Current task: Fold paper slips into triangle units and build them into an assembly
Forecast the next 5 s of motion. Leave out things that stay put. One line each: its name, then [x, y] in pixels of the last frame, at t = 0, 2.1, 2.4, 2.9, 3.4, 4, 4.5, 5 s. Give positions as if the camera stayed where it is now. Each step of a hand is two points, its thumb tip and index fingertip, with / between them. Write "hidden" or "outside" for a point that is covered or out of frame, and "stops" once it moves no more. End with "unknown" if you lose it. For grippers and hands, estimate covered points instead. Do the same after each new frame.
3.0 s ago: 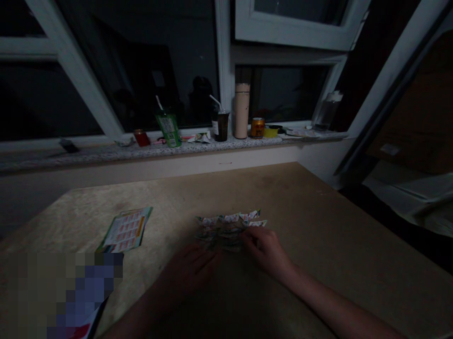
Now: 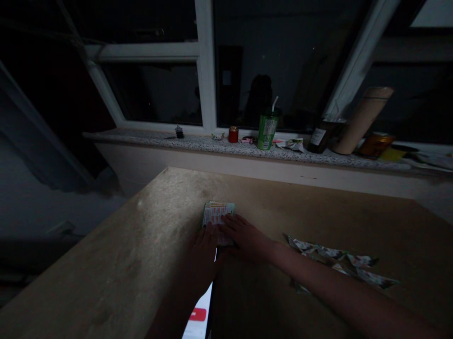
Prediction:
printed paper slip with green border: [218, 223] [262, 313] [276, 314] [301, 326] outside outside outside outside
left hand: [222, 250]/[219, 231] [225, 317]/[237, 291] [237, 277]/[239, 253] outside/[284, 302] outside outside outside outside
right hand: [224, 253]/[219, 227] outside/[268, 338] outside outside outside outside outside outside

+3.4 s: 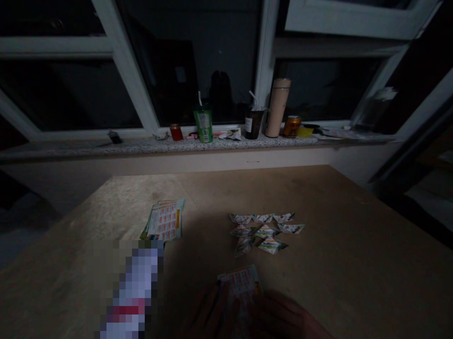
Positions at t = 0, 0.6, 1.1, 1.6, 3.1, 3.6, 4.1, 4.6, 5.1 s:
printed paper slip with green border: [241, 299] [276, 303] [278, 304] [278, 306] [273, 301] [270, 298] [267, 283] [265, 277] [264, 276]
left hand: [221, 322]/[239, 302] [253, 332]/[272, 292] outside/[282, 293] outside/[282, 294] outside/[268, 294] outside/[266, 294] [246, 315]/[266, 292] [243, 316]/[246, 266] [234, 310]/[265, 293]
right hand: outside/[248, 329] outside/[279, 310] outside/[278, 302] [291, 327]/[276, 301] outside/[273, 293] [280, 314]/[273, 302] [277, 317]/[279, 303] [270, 275]/[266, 270] [270, 276]/[264, 271]

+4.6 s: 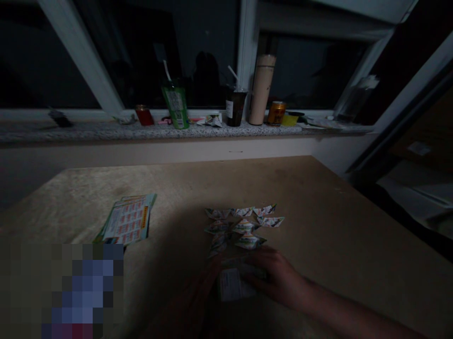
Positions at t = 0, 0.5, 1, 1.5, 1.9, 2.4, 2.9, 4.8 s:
left hand: [214, 322]/[218, 269] [205, 316]/[240, 295] [199, 312]/[237, 292] [205, 313]/[238, 287] [209, 314]/[235, 288] [203, 313]/[235, 287] [204, 310]/[235, 286] unknown
right hand: [245, 277]/[240, 271] [245, 277]/[240, 271] [246, 276]/[240, 262] [243, 271]/[242, 262] [242, 273]/[242, 264] [243, 270]/[242, 263] [243, 271]/[242, 265] [257, 314]/[237, 299]

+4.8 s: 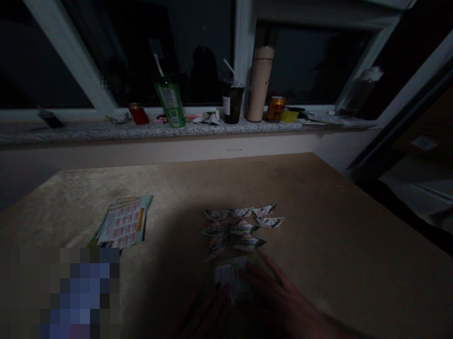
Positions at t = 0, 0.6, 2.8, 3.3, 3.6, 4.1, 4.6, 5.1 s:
printed paper slip with green border: [238, 280] [238, 280] [241, 286] [242, 309] [238, 310] [233, 302] [232, 294] [234, 280]
right hand: [257, 319]/[236, 305] [271, 325]/[252, 304] [268, 329]/[240, 284] outside/[254, 329] outside/[242, 325] outside/[234, 309] [242, 317]/[239, 312] [242, 294]/[241, 297]

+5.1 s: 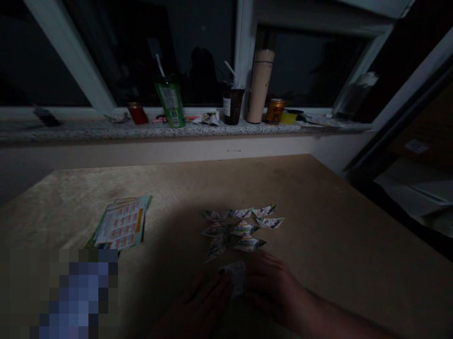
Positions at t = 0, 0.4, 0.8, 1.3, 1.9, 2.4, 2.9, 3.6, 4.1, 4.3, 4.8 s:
printed paper slip with green border: [234, 281] [230, 277] [229, 275] [230, 274] [229, 275] [228, 275] [229, 273] [231, 271] stops
left hand: [204, 319]/[233, 291] [210, 325]/[224, 288] [205, 316]/[228, 291] [209, 315]/[234, 296] [207, 317]/[232, 290] [208, 317]/[232, 288] [201, 316]/[230, 286] [206, 317]/[232, 288] [203, 316]/[230, 288] [204, 316]/[232, 288] [198, 317]/[226, 294]
right hand: [243, 295]/[242, 298] [243, 271]/[241, 277] [239, 268]/[232, 267] [234, 269]/[231, 265] [234, 274]/[230, 272] [232, 273]/[229, 271] [233, 274]/[230, 271] [237, 303]/[230, 286] [248, 314]/[235, 291] [248, 313]/[234, 291] [243, 314]/[234, 293]

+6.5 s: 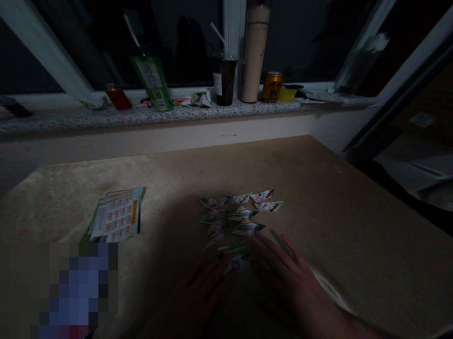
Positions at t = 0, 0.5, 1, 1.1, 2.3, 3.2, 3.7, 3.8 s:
printed paper slip with green border: [235, 258] [235, 257] [233, 258] [233, 258] [230, 259] [231, 263] [232, 268] [233, 267]
left hand: [221, 326]/[237, 274] [214, 315]/[231, 280] [209, 313]/[226, 281] [210, 312]/[227, 280] [208, 301]/[225, 270] [217, 322]/[241, 311] [213, 325]/[236, 281] [213, 328]/[235, 281]
right hand: [266, 287]/[250, 263] [263, 292]/[246, 264] [265, 303]/[238, 267] [267, 302]/[241, 267] [242, 270]/[240, 274] [244, 275]/[231, 269] [252, 279]/[236, 274] [253, 280]/[237, 275]

